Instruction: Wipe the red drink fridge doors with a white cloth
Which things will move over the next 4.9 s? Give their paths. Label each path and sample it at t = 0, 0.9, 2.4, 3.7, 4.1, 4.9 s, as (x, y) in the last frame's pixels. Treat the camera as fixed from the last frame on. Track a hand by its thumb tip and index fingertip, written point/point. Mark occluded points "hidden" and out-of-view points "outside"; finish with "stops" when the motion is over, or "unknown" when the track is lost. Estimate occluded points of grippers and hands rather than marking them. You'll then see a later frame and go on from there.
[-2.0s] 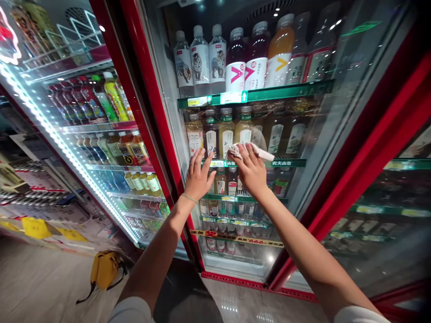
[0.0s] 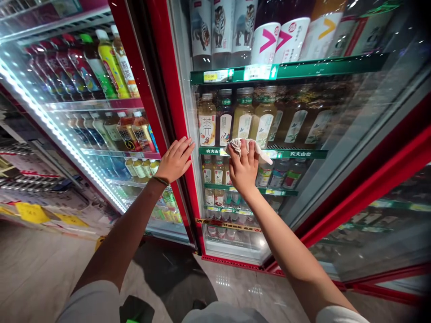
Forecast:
white cloth: (246, 149) (255, 151) (393, 124) (400, 108) (413, 92) (305, 84)
left hand: (192, 161)/(196, 143) (203, 151)/(211, 136) (217, 154)/(220, 139) unknown
right hand: (232, 161)/(230, 144) (238, 163)/(234, 151) (351, 139)/(380, 116) (349, 123)/(377, 96) (364, 111)/(401, 80) (271, 111)/(271, 91)

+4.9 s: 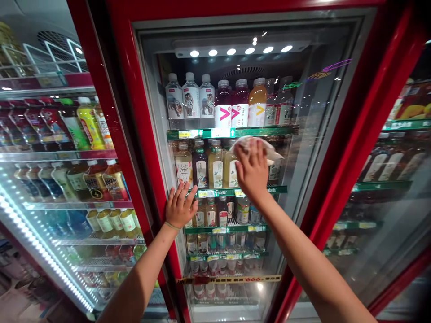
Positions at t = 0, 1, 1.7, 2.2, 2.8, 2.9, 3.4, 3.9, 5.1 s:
white cloth: (255, 148) (186, 145) (194, 180) (261, 165) (250, 167) (251, 166) (324, 143) (323, 138) (305, 178)
left hand: (196, 200)/(197, 188) (189, 204)/(194, 199) (173, 203)/(178, 201) (200, 189)/(201, 176) (207, 187)/(204, 171) (207, 188)/(204, 172) (209, 190)/(207, 174) (209, 188)/(206, 172) (203, 188)/(198, 171)
right hand: (235, 165)/(233, 150) (185, 163)/(169, 153) (192, 191)/(179, 184) (247, 182)/(241, 171) (238, 181)/(234, 167) (237, 181)/(232, 167) (305, 153)/(317, 135) (300, 152)/(307, 131) (286, 192)/(291, 175)

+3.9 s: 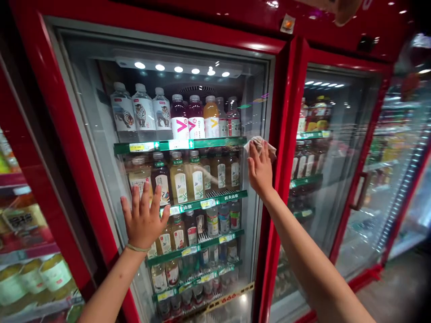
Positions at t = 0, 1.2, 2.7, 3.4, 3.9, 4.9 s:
white cloth: (260, 146) (255, 182) (181, 193) (126, 184) (153, 202) (228, 195)
left hand: (167, 205)/(160, 188) (161, 206)/(153, 188) (134, 211)/(141, 197) (79, 240)/(91, 223) (95, 244)/(104, 228) (183, 218)/(184, 205)
right hand: (246, 159)/(248, 141) (243, 197)/(244, 180) (167, 212)/(160, 195) (117, 217)/(99, 203) (138, 233)/(126, 221) (215, 208)/(214, 193)

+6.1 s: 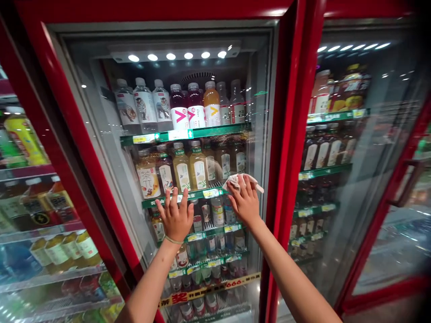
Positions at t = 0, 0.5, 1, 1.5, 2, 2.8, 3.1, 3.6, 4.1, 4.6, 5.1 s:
white cloth: (242, 182) (261, 161) (257, 169) (244, 187) (236, 187) (214, 199) (202, 200) (167, 201) (144, 213) (189, 208) (223, 194)
left hand: (190, 204)/(187, 191) (190, 205)/(187, 192) (191, 204)/(187, 192) (191, 204)/(187, 192) (192, 204)/(187, 192) (180, 214)/(181, 201) (162, 220)/(162, 208) (131, 229)/(129, 214) (107, 236)/(110, 219) (138, 232)/(141, 217) (181, 222)/(183, 208)
right hand: (231, 194)/(229, 181) (242, 177)/(244, 160) (240, 181)/(241, 164) (232, 196)/(230, 181) (227, 202)/(223, 188) (204, 213)/(199, 199) (188, 212)/(184, 198) (152, 223)/(145, 212) (134, 236)/(128, 224) (177, 224)/(171, 214) (210, 211)/(206, 198)

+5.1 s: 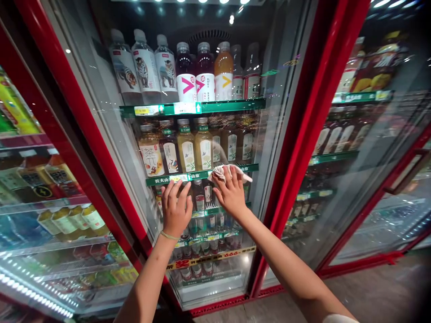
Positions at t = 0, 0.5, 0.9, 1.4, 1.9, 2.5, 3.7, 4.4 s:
white cloth: (230, 173) (252, 179) (266, 176) (268, 168) (255, 177) (269, 160) (250, 165) (250, 163)
left hand: (187, 198)/(190, 184) (218, 189)/(225, 176) (220, 187)/(225, 175) (220, 187)/(225, 175) (220, 187)/(225, 175) (221, 187)/(226, 175) (220, 187)/(222, 174) (214, 188)/(217, 177)
right hand: (216, 190)/(212, 177) (241, 188)/(237, 175) (253, 183)/(256, 169) (254, 182)/(258, 168) (245, 185)/(242, 173) (253, 176)/(256, 161) (243, 180)/(240, 166) (242, 177)/(236, 166)

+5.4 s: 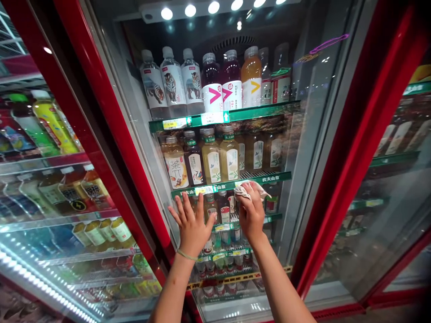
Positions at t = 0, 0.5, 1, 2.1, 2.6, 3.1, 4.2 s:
white cloth: (251, 189) (265, 188) (276, 177) (234, 178) (196, 200) (182, 187) (195, 207)
left hand: (212, 211)/(202, 194) (212, 209)/(201, 193) (221, 207)/(206, 193) (190, 216)/(184, 201) (168, 218)/(165, 203) (150, 219)/(151, 204) (163, 222)/(165, 207)
right hand: (243, 196)/(237, 190) (251, 199)/(247, 192) (257, 193)/(256, 178) (223, 199)/(209, 192) (199, 208)/(180, 206) (180, 208)/(160, 204) (194, 218)/(178, 214)

